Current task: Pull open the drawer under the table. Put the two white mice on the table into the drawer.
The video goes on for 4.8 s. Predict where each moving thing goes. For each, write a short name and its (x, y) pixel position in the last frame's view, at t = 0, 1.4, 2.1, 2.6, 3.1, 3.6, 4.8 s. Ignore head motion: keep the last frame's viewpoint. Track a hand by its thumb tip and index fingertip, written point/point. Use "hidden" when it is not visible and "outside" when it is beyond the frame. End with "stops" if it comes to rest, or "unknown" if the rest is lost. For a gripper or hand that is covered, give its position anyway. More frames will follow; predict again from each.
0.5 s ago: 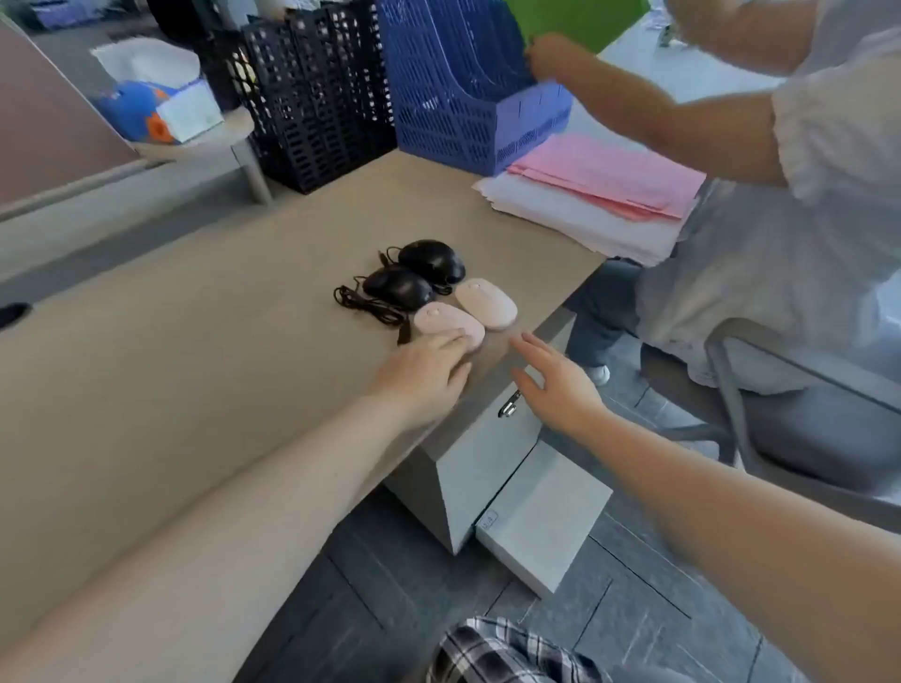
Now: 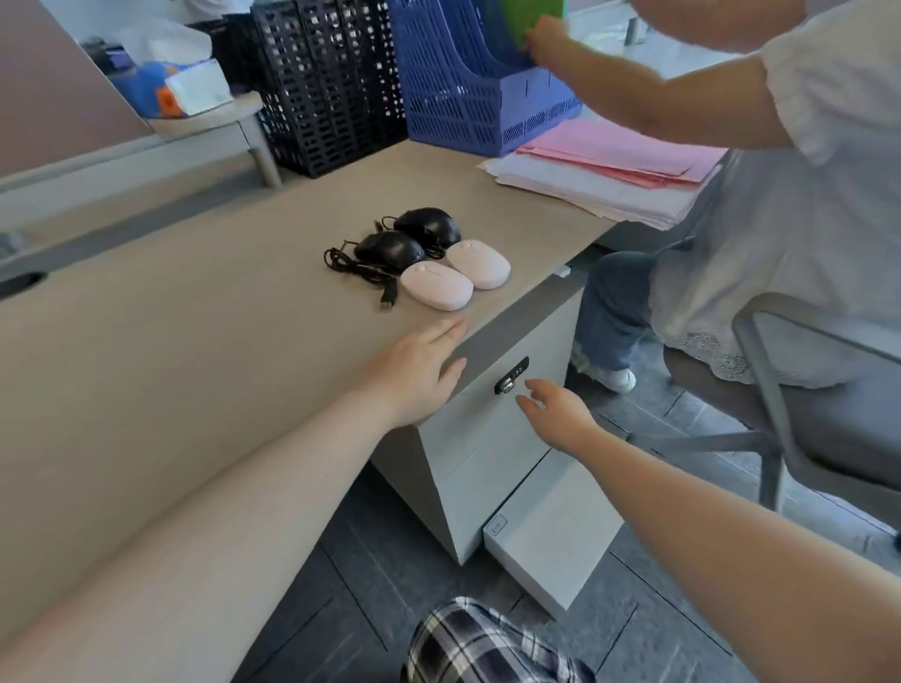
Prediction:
top cabinet drawer: (500, 394) (535, 424) (581, 466) (590, 476) stops
white wireless mouse: (436, 284) (436, 284) (436, 284) (436, 284) (454, 289) (543, 365) (536, 436)
white wireless mouse: (477, 263) (477, 263) (477, 263) (477, 263) (490, 271) (596, 372) (555, 413)
left hand: (460, 357)/(462, 318) (469, 360)/(461, 310) (469, 338)/(455, 327) (487, 300)/(419, 256) (496, 300)/(429, 257) (578, 395)/(527, 332) (565, 458)/(516, 397)
right hand: (518, 397)/(525, 382) (542, 384)/(556, 413) (619, 423)/(638, 435) (504, 272)/(519, 241) (486, 279)/(508, 257) (585, 389)/(604, 363) (550, 405)/(562, 392)

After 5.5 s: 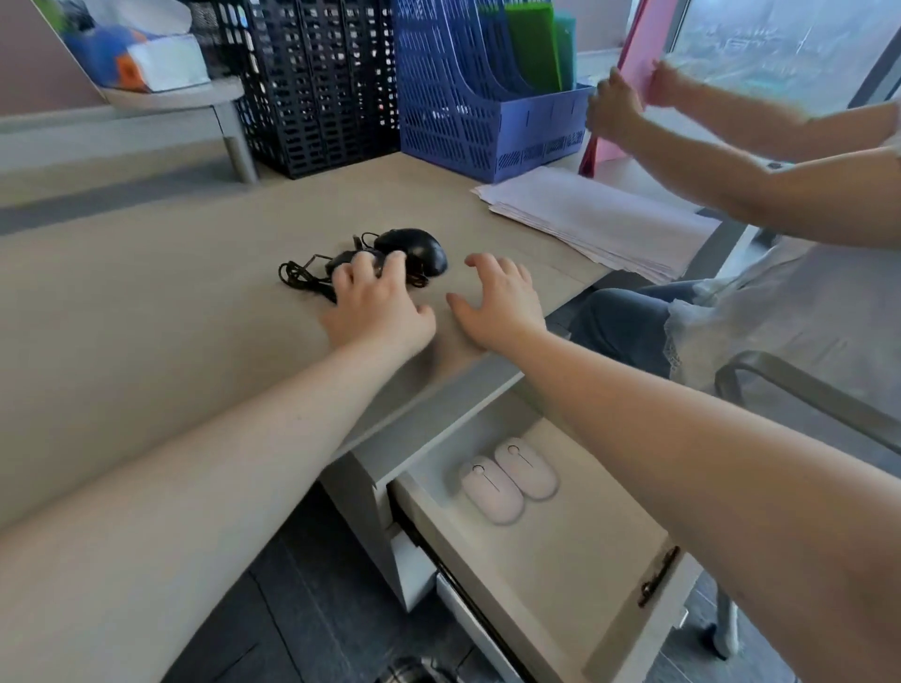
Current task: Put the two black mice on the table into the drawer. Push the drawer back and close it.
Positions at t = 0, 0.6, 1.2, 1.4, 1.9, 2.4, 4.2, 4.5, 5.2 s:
top cabinet drawer: (556, 542) (556, 542) (556, 542) (556, 542) (556, 542) (556, 542) (534, 507) (513, 483) (477, 440)
black wired mouse: (358, 268) (359, 269) (429, 330) (489, 367) (535, 482) (533, 532) (514, 527) (514, 527) hidden
black wired mouse: (412, 252) (406, 252) (483, 315) (546, 347) (601, 468) (582, 507) (556, 497) (556, 497) hidden
left hand: (419, 304)/(398, 258) (396, 286)/(378, 252) (440, 345)/(452, 315) (498, 390)/(518, 357) (560, 511)/(569, 481) (564, 545)/(558, 527) (487, 371)/(470, 319) (444, 341)/(413, 310) (449, 338)/(424, 299)
right hand: (452, 291)/(469, 256) (400, 271)/(401, 236) (471, 336)/(474, 287) (535, 377)/(543, 317) (600, 493)/(593, 465) (590, 536)/(580, 488) (637, 489)/(667, 461) (576, 464)/(580, 459) (521, 418)/(506, 403)

